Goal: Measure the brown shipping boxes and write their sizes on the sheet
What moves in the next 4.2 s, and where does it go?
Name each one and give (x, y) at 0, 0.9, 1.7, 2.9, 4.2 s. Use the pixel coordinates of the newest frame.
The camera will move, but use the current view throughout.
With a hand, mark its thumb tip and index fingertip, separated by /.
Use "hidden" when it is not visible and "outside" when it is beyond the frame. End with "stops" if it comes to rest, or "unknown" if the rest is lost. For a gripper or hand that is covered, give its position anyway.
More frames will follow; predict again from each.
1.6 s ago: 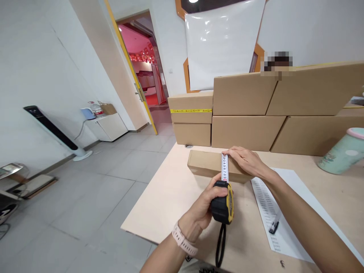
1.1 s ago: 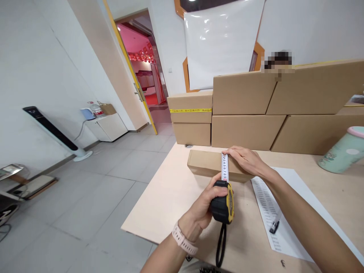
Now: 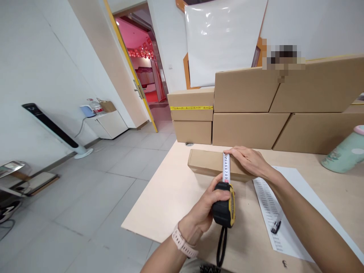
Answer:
yellow and black tape measure: (224, 205) (224, 205) (223, 206) (217, 259) (184, 220)
black and clear pen: (277, 223) (277, 223) (277, 223) (277, 223) (316, 210)
left hand: (230, 195)/(228, 175) (231, 195)/(228, 176) (230, 198)/(228, 177) outside/(238, 230) outside/(301, 257)
right hand: (233, 150)/(222, 153) (233, 150)/(222, 153) (232, 151)/(223, 156) (286, 233)/(272, 215) (307, 203)/(294, 196)

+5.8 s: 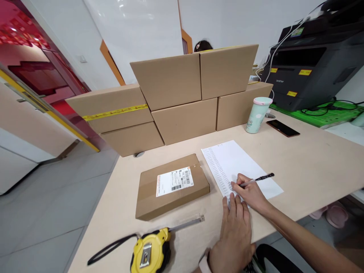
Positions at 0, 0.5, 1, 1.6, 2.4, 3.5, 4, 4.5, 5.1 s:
black and clear pen: (257, 180) (256, 179) (257, 179) (257, 179) (257, 178) (258, 177) (258, 177) (257, 177) (238, 192)
right hand: (232, 182)/(241, 189) (233, 183)/(242, 189) (233, 182)/(242, 187) (234, 182)/(243, 188) (235, 182)/(244, 187) (236, 181)/(245, 187) (236, 180)/(245, 186) (236, 180)/(245, 186) (245, 178)/(234, 173)

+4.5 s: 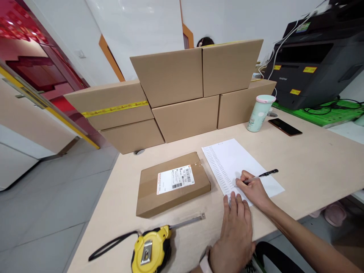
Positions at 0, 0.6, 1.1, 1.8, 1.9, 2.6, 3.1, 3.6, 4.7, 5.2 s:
yellow and black tape measure: (151, 249) (151, 249) (156, 254) (94, 204) (96, 201) (108, 202) (113, 201) (111, 203) (112, 202) (110, 221)
black and clear pen: (260, 176) (240, 191) (236, 213) stops
left hand: (258, 238)/(245, 202) (247, 272)/(236, 221) outside/(155, 229) (90, 204)/(97, 198) (91, 194)/(98, 196) (101, 194)/(108, 198) (106, 193)/(113, 194) (106, 194)/(112, 196) (106, 193)/(113, 194) (97, 226)/(104, 213)
right hand: (238, 179)/(246, 185) (246, 176)/(235, 172) (198, 233)/(188, 229) (199, 167)/(198, 163) (200, 168)/(198, 165) (200, 171)/(201, 171) (202, 171)/(205, 173) (202, 171)/(205, 174) (202, 171)/(206, 174) (210, 159)/(212, 154)

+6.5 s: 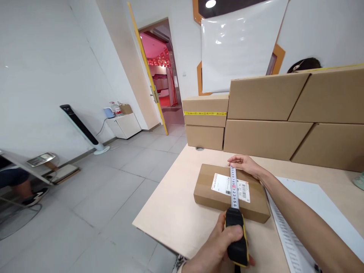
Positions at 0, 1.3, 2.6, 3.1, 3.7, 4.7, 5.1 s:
small brown shipping box with label: (230, 192) (230, 192) (230, 192) (233, 192) (228, 182) stops
yellow and black tape measure: (237, 237) (236, 252) (177, 232) (177, 203) (203, 243) (230, 251) (231, 252)
left hand: (240, 228)/(239, 218) (240, 246)/(238, 212) (170, 231)/(180, 201) (171, 201)/(182, 179) (192, 226)/(215, 212) (221, 236)/(244, 237) (223, 238)/(243, 238)
right hand: (229, 165)/(229, 163) (229, 172)/(229, 171) (276, 201)/(270, 194) (266, 217)/(276, 185) (256, 186)/(260, 166) (235, 161)/(232, 169) (233, 162)/(232, 170)

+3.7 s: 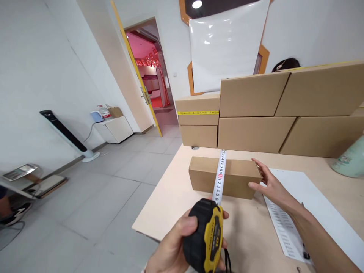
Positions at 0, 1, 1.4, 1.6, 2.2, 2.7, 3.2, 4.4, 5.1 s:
yellow and black tape measure: (204, 236) (229, 240) (230, 241) (230, 241) (230, 242) (216, 248) (219, 258) (192, 211) (192, 211)
black and clear pen: (305, 240) (305, 240) (305, 240) (305, 240) (305, 240) (305, 240) (305, 240) (330, 229) (344, 228)
left hand: (192, 219)/(214, 204) (220, 225)/(240, 224) (222, 227)/(240, 225) (223, 226)/(241, 226) (222, 230)/(238, 225) outside/(225, 208) outside/(229, 221) outside/(308, 254) outside/(304, 254)
right hand: (249, 179)/(252, 160) (229, 157)/(227, 165) (228, 158)/(227, 165) (228, 157)/(227, 165) (229, 157)/(227, 164) (276, 171)/(267, 164) (256, 236)/(247, 228) (312, 212)/(293, 205) (295, 215)/(307, 230)

